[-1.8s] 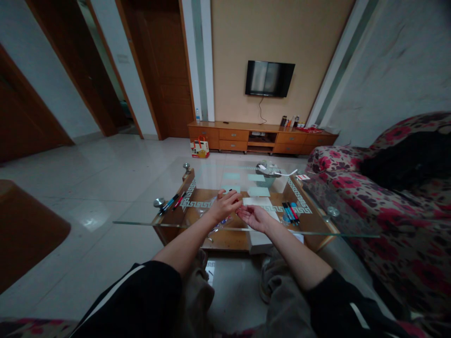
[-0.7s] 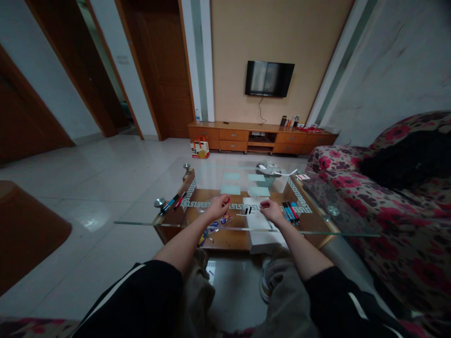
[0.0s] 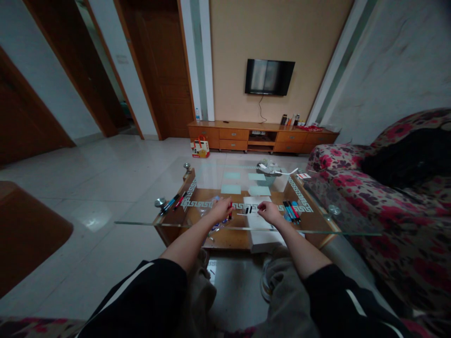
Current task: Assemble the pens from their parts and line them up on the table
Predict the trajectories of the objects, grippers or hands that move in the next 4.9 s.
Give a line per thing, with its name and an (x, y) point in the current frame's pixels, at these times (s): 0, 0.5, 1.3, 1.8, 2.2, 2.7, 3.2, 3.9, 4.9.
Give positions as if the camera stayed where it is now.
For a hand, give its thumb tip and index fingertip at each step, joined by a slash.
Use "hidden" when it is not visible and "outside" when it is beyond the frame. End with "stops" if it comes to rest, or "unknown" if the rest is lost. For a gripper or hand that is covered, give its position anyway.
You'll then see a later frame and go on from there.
red pen barrel: (230, 212) (229, 212) (229, 212) (229, 212) (230, 208) (230, 208) (230, 203) (241, 206) (236, 202)
left hand: (234, 209)/(232, 206) (231, 204)/(230, 202) (214, 205)/(210, 196) (225, 203)/(224, 195) (234, 214)/(236, 200) (233, 214)/(232, 205) (232, 206)/(234, 202) (248, 210)/(246, 207) (241, 202)/(240, 201)
right hand: (260, 212)/(258, 209) (261, 207)/(259, 208) (267, 208)/(264, 206) (259, 212)/(258, 211) (258, 212)/(259, 211) (258, 213)/(259, 212) (262, 201)/(260, 199) (250, 202)/(248, 201) (257, 206)/(255, 206)

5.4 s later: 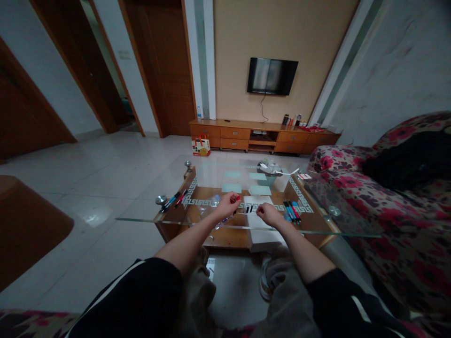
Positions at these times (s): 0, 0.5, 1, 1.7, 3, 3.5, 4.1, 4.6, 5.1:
thin pen refill: (243, 213) (243, 213) (248, 205) (250, 198) (252, 198) (252, 198) (248, 203) stops
right hand: (259, 213)/(258, 214) (259, 213)/(258, 215) (256, 206)/(256, 208) (257, 201)/(258, 201) (260, 196)/(263, 196) (261, 196)/(265, 195) (252, 203)/(255, 203) stops

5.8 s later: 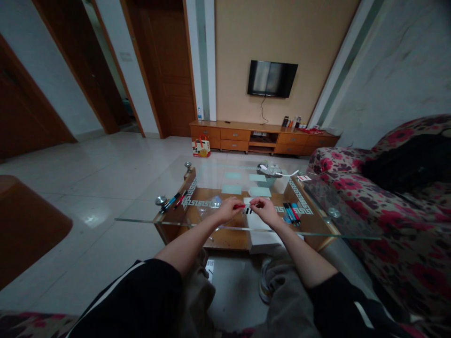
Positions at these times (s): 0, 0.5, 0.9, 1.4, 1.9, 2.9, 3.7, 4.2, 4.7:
red pen barrel: (240, 207) (241, 209) (240, 211) (237, 211) (237, 211) (237, 210) (237, 217) stops
thin pen refill: (247, 206) (247, 204) (246, 204) (241, 197) (242, 198) (242, 197) (245, 206) stops
right hand: (251, 206)/(252, 205) (250, 204)/(251, 200) (249, 205)/(250, 200) (259, 209)/(258, 208) (257, 213)/(256, 212) (263, 203)/(262, 202) (253, 200)/(254, 200) (252, 201)/(253, 199) (251, 203)/(252, 199)

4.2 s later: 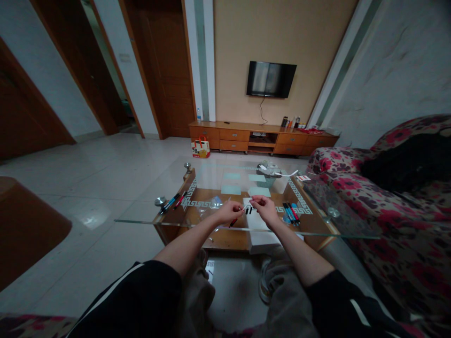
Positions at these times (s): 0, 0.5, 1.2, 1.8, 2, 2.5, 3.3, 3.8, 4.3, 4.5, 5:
red pen barrel: (235, 218) (235, 218) (236, 217) (238, 219) (238, 220) (238, 218) (234, 211) (234, 212) (233, 212) (233, 211) (236, 208)
thin pen refill: (245, 207) (245, 207) (246, 206) (247, 205) (247, 205) (246, 205) (238, 197) (239, 198) (239, 199) (240, 199) (242, 203)
black pen grip section: (250, 211) (250, 211) (250, 211) (250, 211) (250, 211) (250, 211) (250, 211) (251, 210) (254, 208) (254, 207) (254, 200)
left hand: (244, 213)/(243, 214) (244, 213)/(243, 215) (244, 213)/(244, 212) (246, 216)/(250, 203) (246, 216)/(249, 205) (245, 212)/(247, 205) (238, 204)/(239, 199) (239, 206)/(240, 202) (239, 206)/(240, 204) (239, 206)/(240, 204) (240, 208)/(241, 208)
right hand: (251, 202)/(252, 199) (250, 203)/(252, 199) (247, 207)/(249, 202) (247, 206)/(256, 205) (247, 206)/(257, 206) (248, 205)/(257, 205) (255, 208)/(252, 204) (254, 210)/(251, 208) (256, 206)/(255, 206) (257, 204)/(256, 204) (259, 197)/(259, 199)

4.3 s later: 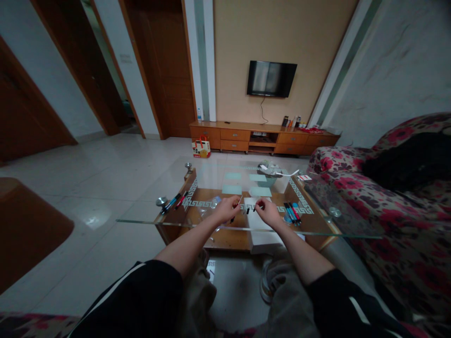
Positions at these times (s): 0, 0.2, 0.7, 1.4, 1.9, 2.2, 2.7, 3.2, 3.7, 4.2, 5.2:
black pen grip section: (254, 208) (255, 207) (255, 200) (254, 200) (252, 202) (252, 202) (252, 203) (246, 207) stops
right hand: (257, 206)/(256, 206) (258, 204)/(257, 204) (260, 197)/(260, 199) (258, 198)/(258, 198) (257, 199)/(257, 199) (257, 199)/(257, 199) (256, 199)/(256, 200) (251, 205)/(251, 206) (250, 207)/(250, 208) stops

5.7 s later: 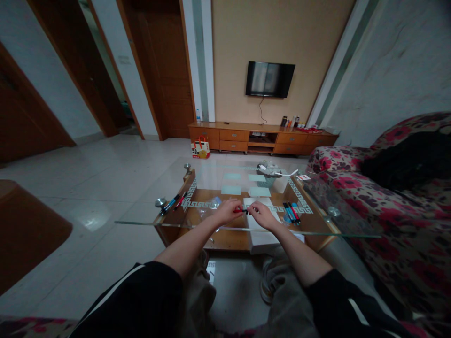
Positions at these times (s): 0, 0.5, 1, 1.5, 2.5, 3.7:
black pen grip section: (245, 210) (245, 211) (244, 211) (245, 211) (242, 195) (244, 200)
black pen cap: hidden hidden hidden hidden (247, 211) (253, 198)
right hand: (249, 208)/(250, 214) (248, 208)/(250, 214) (247, 208)/(250, 214) (246, 210)/(249, 213) (250, 209)/(248, 206) (258, 197)/(257, 196)

